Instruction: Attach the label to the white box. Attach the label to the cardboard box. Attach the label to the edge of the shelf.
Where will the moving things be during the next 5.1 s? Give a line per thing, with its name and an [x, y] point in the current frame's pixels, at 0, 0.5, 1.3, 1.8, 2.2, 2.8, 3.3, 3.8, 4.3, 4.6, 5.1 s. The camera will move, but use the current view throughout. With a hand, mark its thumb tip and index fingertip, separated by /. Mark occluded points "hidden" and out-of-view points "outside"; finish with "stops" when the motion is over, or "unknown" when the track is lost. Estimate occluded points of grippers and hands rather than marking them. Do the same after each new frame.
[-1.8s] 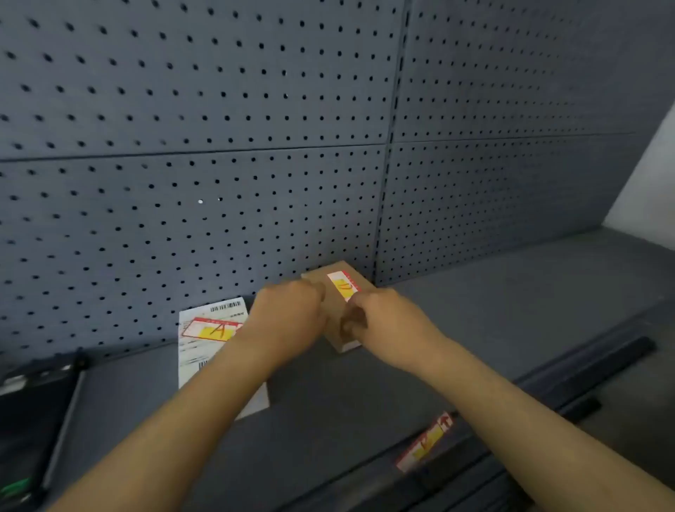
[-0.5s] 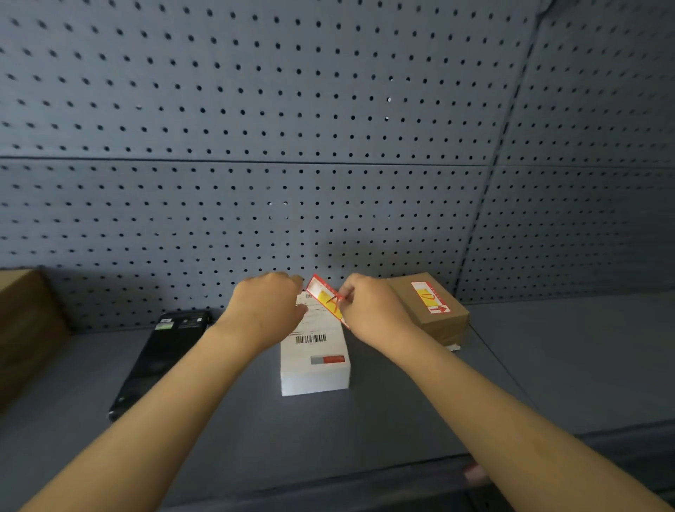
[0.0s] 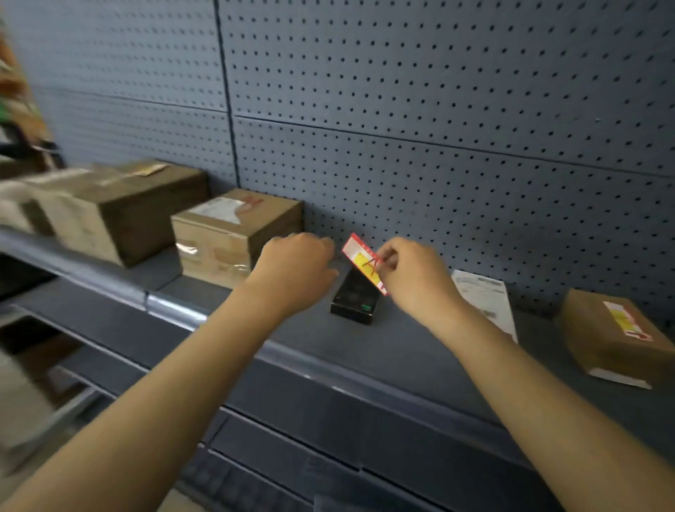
red and yellow label marked A: [365, 263] [29, 260] outside outside outside outside outside outside outside outside hidden
left hand: [338, 263]/[327, 248] outside outside outside outside outside outside outside outside outside [9, 363]/[44, 351]
right hand: [380, 261]/[375, 260] [38, 252]/[39, 254] outside outside outside outside outside outside outside outside outside

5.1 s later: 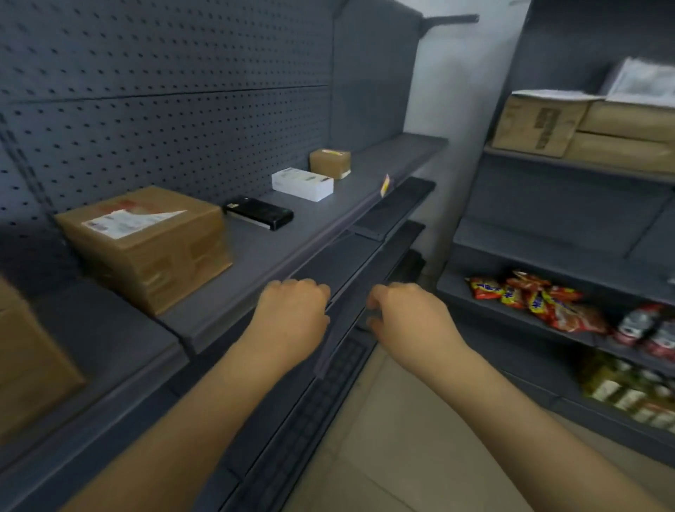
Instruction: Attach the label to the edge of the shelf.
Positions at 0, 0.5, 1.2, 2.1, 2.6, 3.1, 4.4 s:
red and yellow label marked B: [385, 186] [385, 186] [385, 186] [385, 185] [375, 176] [370, 235] outside
left hand: [330, 308]/[324, 291] [393, 226]/[388, 219] [402, 182]/[396, 178] [372, 165]/[365, 162] [370, 172]/[359, 168] [379, 237]/[361, 235] outside
right hand: [372, 308]/[371, 299] [426, 234]/[427, 233] [422, 181]/[420, 182] [387, 174]/[384, 177] [379, 167]/[377, 168] [371, 219]/[368, 224] outside

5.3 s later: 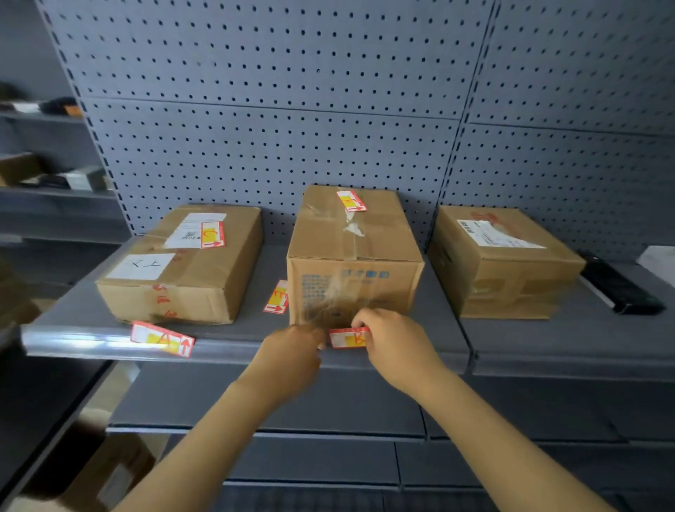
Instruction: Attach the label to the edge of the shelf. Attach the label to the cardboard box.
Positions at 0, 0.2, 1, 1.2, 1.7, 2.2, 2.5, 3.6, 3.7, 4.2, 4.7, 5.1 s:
red and yellow label marked B: [349, 338] [343, 345] [339, 351] [339, 350] hidden hidden hidden [349, 345] stops
red and yellow label marked C: [212, 234] [212, 234] [212, 234] [212, 234] [212, 234] [212, 234] [203, 228] [201, 224] [201, 226] [271, 277] [638, 511] outside
left hand: [315, 349]/[323, 343] [313, 352]/[324, 351] [311, 359]/[327, 347] [314, 354]/[323, 333] [242, 306]/[249, 294] [148, 235]/[159, 223] [146, 219]/[161, 210] [177, 229]/[184, 217] [183, 232]/[190, 216] [265, 274]/[269, 262] [578, 462]/[575, 423] outside
right hand: [367, 330]/[353, 325] [362, 335]/[346, 330] [358, 341]/[343, 337] [358, 339]/[340, 327] [280, 317]/[268, 309] [197, 239]/[197, 236] [191, 225]/[203, 221] [203, 223]/[205, 217] [204, 228]/[206, 220] [281, 278]/[275, 270] outside/[648, 493] outside

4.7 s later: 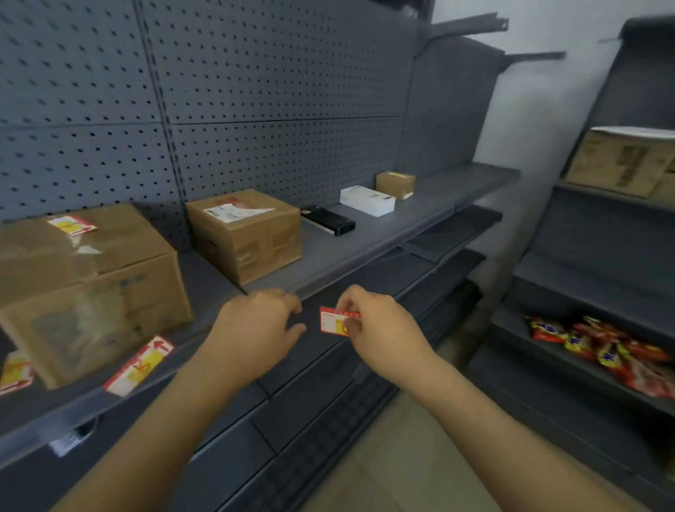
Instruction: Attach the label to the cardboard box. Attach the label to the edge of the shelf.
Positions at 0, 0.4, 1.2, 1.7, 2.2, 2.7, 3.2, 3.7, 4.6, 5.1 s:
red and yellow label marked C: [337, 321] [392, 276] [342, 264] [318, 272] [314, 280] [315, 280] [330, 267] stops
left hand: [310, 317]/[306, 300] [367, 275]/[361, 266] [319, 278]/[313, 275] [307, 305]/[312, 293] [324, 324]/[323, 303] [311, 287]/[310, 279] [329, 272]/[332, 264] [378, 225]/[377, 226] [415, 179]/[413, 178] [396, 165]/[395, 165]
right hand: [351, 319]/[341, 310] [405, 272]/[396, 263] [348, 252]/[340, 254] [325, 260]/[318, 262] [318, 269]/[310, 272] [318, 269]/[311, 270] [338, 251]/[330, 247] [393, 224]/[388, 222] [430, 180]/[425, 180] [406, 170]/[403, 168]

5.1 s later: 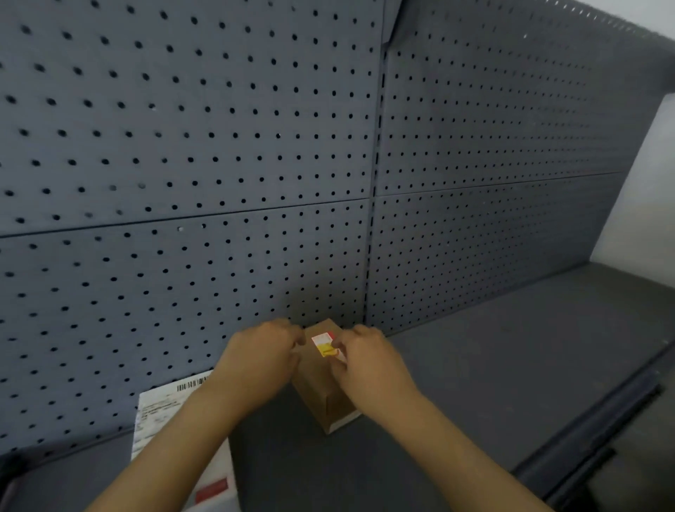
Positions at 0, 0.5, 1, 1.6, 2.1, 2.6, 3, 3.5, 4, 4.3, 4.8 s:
red and yellow label marked D: [327, 345] [330, 331] [313, 331] [216, 436] outside hidden hidden hidden hidden hidden hidden
left hand: [301, 340]/[309, 332] [302, 327]/[307, 324] [281, 341]/[286, 337] [165, 464]/[174, 429] outside unknown
right hand: [332, 354]/[334, 340] [331, 338]/[340, 327] [322, 331]/[312, 329] [234, 423]/[222, 417] outside outside outside outside outside outside outside

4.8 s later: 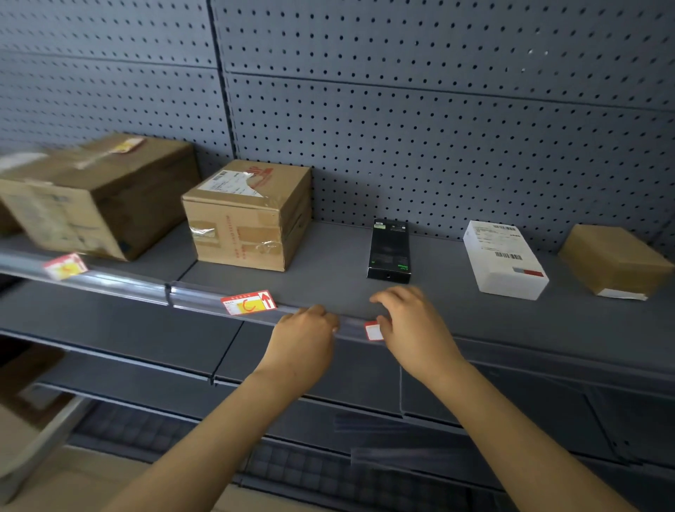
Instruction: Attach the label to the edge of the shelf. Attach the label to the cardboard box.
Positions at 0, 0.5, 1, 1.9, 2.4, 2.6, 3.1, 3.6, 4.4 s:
red and yellow label marked E: hidden hidden hidden outside hidden hidden hidden [70, 245] [42, 179]
left hand: [326, 327]/[340, 318] [142, 314]/[162, 295] outside outside outside outside outside stops
right hand: [382, 311]/[372, 293] [207, 300]/[193, 293] [18, 247]/[11, 247] outside [39, 205]/[53, 209] [43, 213]/[59, 220] [42, 217]/[60, 211] [41, 223]/[62, 222] [24, 182]/[38, 176]

